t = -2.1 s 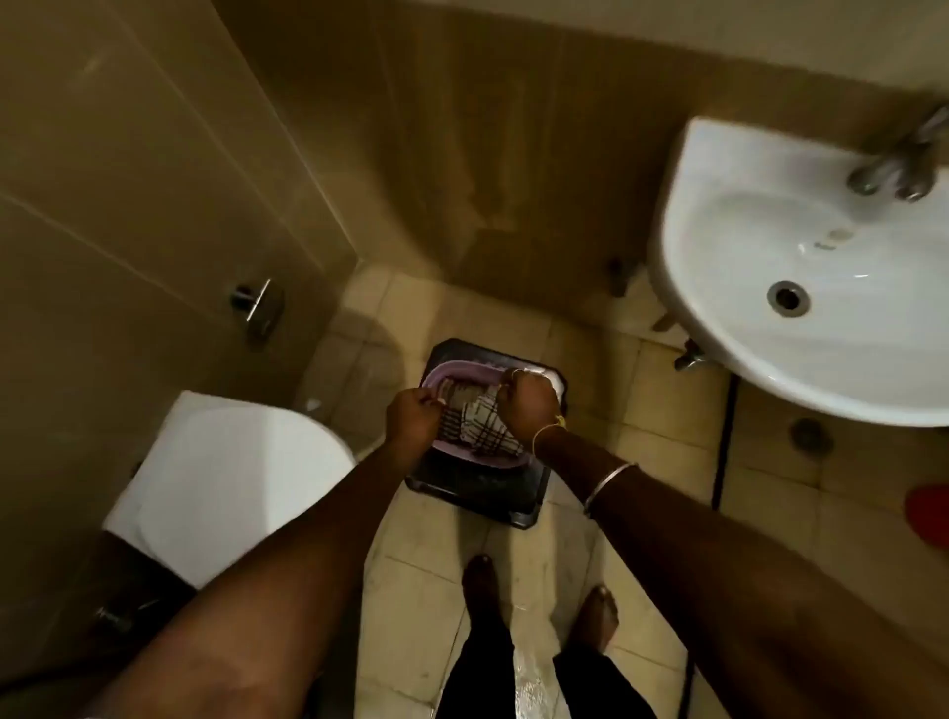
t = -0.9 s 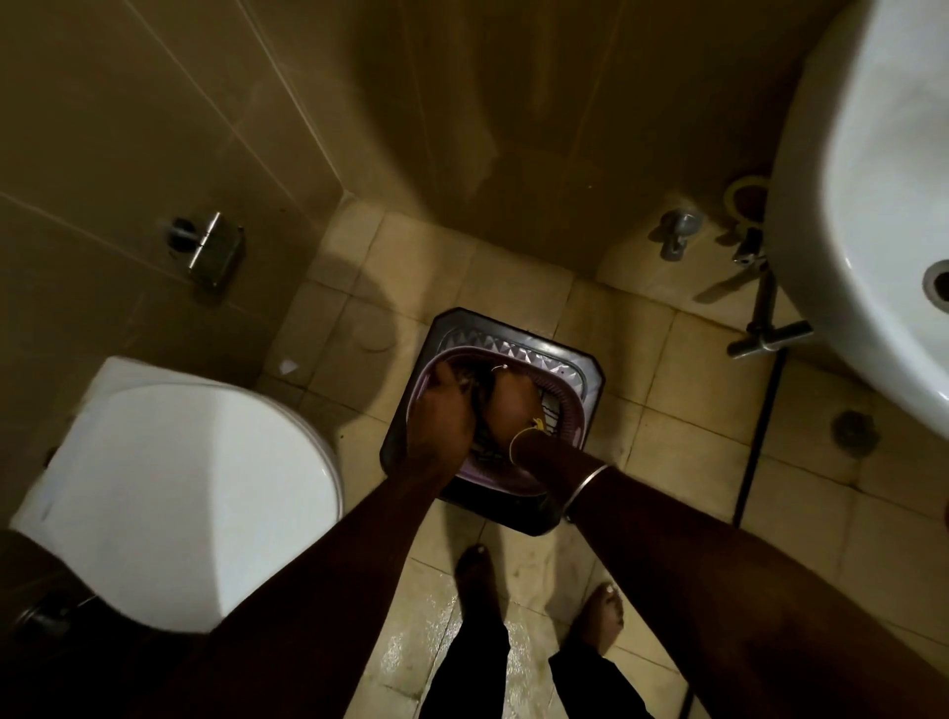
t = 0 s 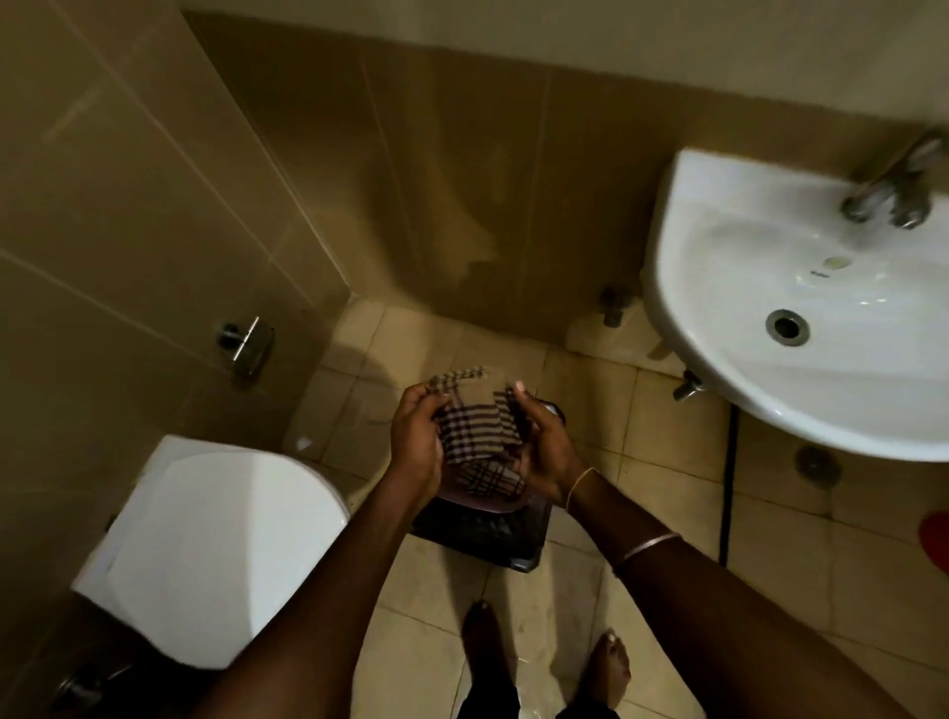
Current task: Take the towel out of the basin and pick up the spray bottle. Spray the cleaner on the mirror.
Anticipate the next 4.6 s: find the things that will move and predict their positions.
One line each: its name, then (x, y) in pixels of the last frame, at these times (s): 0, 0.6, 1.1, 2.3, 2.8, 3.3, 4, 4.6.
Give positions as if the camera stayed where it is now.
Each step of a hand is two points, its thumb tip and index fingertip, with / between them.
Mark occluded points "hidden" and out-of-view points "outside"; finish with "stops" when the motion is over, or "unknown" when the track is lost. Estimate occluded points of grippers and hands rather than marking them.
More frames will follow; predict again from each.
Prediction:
brown checked towel: (479, 430) (764, 391) outside outside outside outside outside outside
left hand: (446, 401)/(449, 390) (704, 383)/(705, 349) outside outside outside outside outside outside
right hand: (505, 389)/(486, 399) (776, 418)/(763, 371) outside outside outside outside outside outside

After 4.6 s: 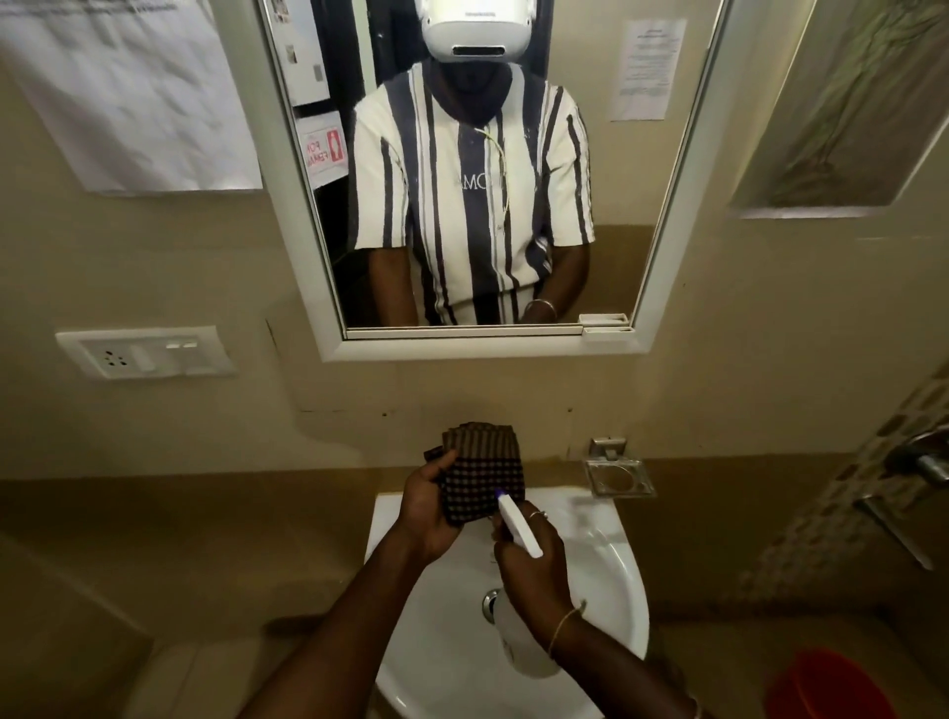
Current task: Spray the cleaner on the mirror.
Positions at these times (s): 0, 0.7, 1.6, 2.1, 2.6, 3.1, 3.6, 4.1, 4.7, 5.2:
brown checked towel: (480, 470) (471, 476) (464, 480) (436, 492) hidden hidden hidden hidden hidden hidden
white spray bottle with blue nozzle: (523, 596) (527, 629) (524, 633) (470, 564) hidden hidden hidden hidden hidden hidden
left hand: (455, 458)/(485, 456) (441, 463)/(469, 461) (431, 468)/(456, 463) (418, 483)/(450, 479) unknown
right hand: (498, 540)/(494, 508) (504, 594)/(496, 567) (506, 605)/(498, 570) (440, 527)/(440, 482) unknown

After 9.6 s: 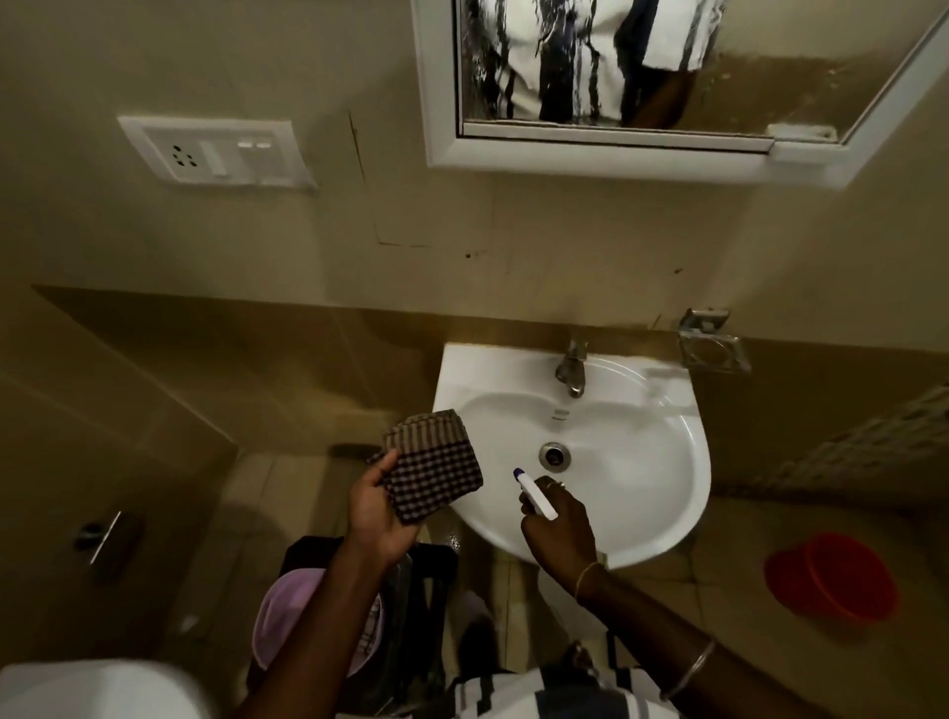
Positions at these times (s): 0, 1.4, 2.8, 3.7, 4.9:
brown checked towel: (432, 464) (493, 454) (522, 455) (492, 472) (569, 437)
white spray bottle with blue nozzle: (558, 560) (695, 582) (727, 512) (698, 480) (774, 313)
left hand: (399, 456)/(425, 447) (466, 440)/(486, 434) (497, 438)/(510, 439) (464, 461)/(484, 451) (542, 423)/(555, 415)
right hand: (530, 516)/(521, 507) (662, 559)/(658, 555) (692, 459)/(685, 447) (660, 435)/(657, 414) (758, 280)/(766, 259)

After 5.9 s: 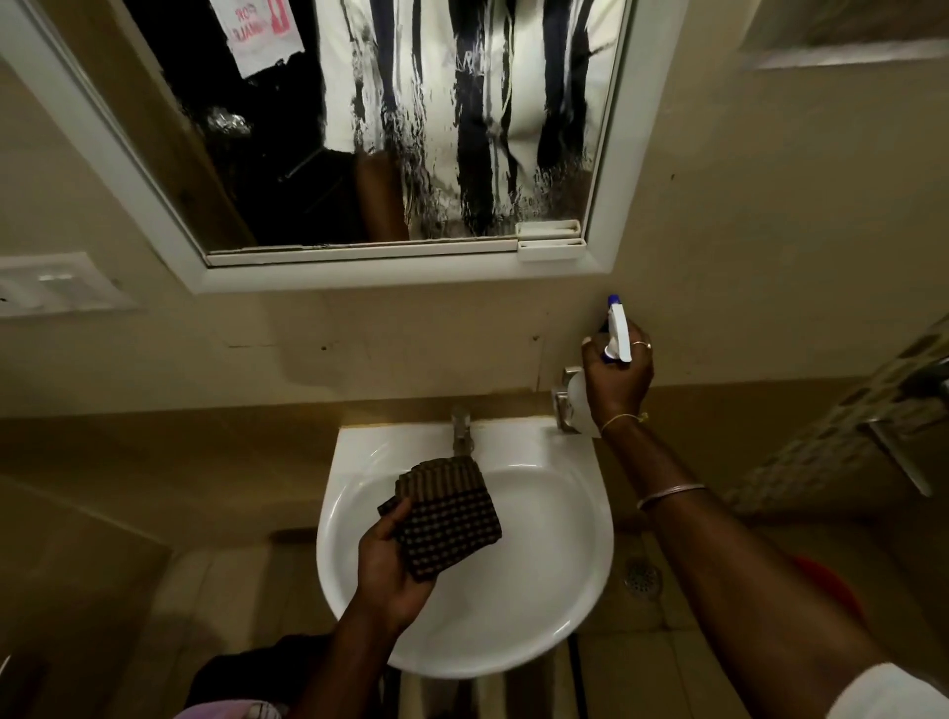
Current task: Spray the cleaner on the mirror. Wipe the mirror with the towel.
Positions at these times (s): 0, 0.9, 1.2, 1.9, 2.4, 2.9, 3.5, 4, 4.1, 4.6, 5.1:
brown checked towel: (446, 514) (433, 511) (424, 500) (386, 436) (275, 242) outside hidden hidden hidden hidden hidden
left hand: (412, 507)/(433, 491) (397, 499)/(425, 489) (389, 485)/(419, 474) (365, 402)/(386, 407) (209, 185)/(259, 194) outside unknown
right hand: (587, 342)/(615, 323) (495, 477)/(508, 462) (453, 454)/(427, 469) (385, 441)/(373, 423) (288, 255)/(270, 217) outside unknown

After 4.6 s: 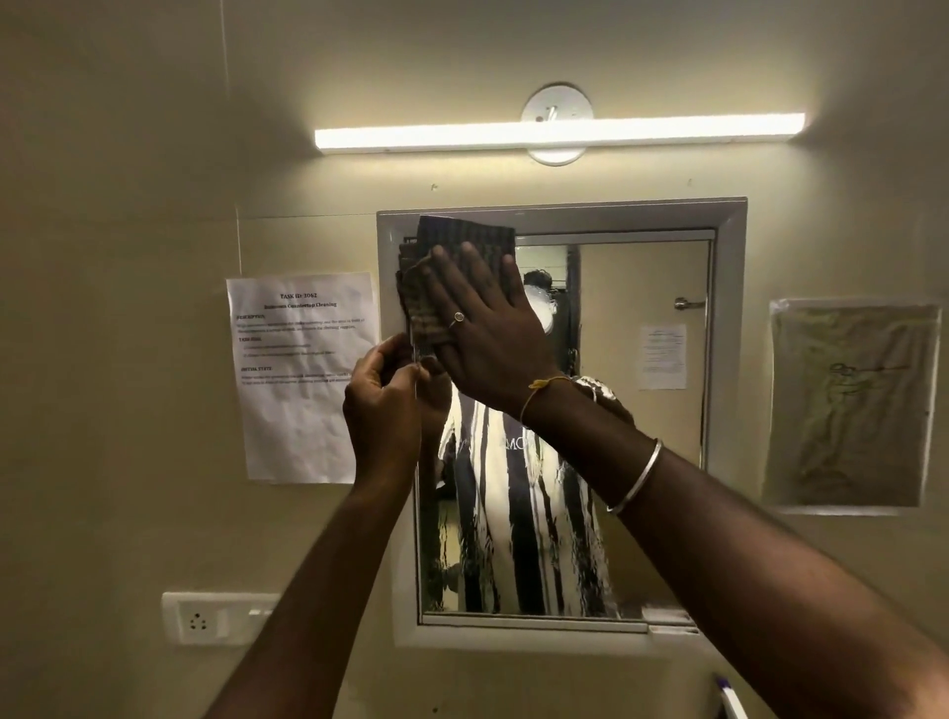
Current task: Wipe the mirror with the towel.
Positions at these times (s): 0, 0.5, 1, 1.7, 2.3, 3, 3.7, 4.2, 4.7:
brown checked towel: (454, 282) (650, 273) (588, 296) (535, 324) (616, 355) (507, 409) (550, 421) (485, 467) (654, 492)
left hand: (410, 366)/(405, 336) (412, 370)/(401, 339) (403, 376)/(399, 347) (423, 414)/(404, 364) (413, 420)/(400, 375) (410, 421)/(397, 375) (408, 427)/(399, 381) (408, 432)/(403, 386) (411, 434)/(400, 388)
right hand: (433, 332)/(434, 266) (605, 324)/(635, 258) (529, 343)/(565, 279) (498, 376)/(508, 316) (552, 397)/(599, 338) (477, 457)/(487, 393) (495, 467)/(525, 406) (465, 524)/(467, 460) (592, 526)/(652, 476)

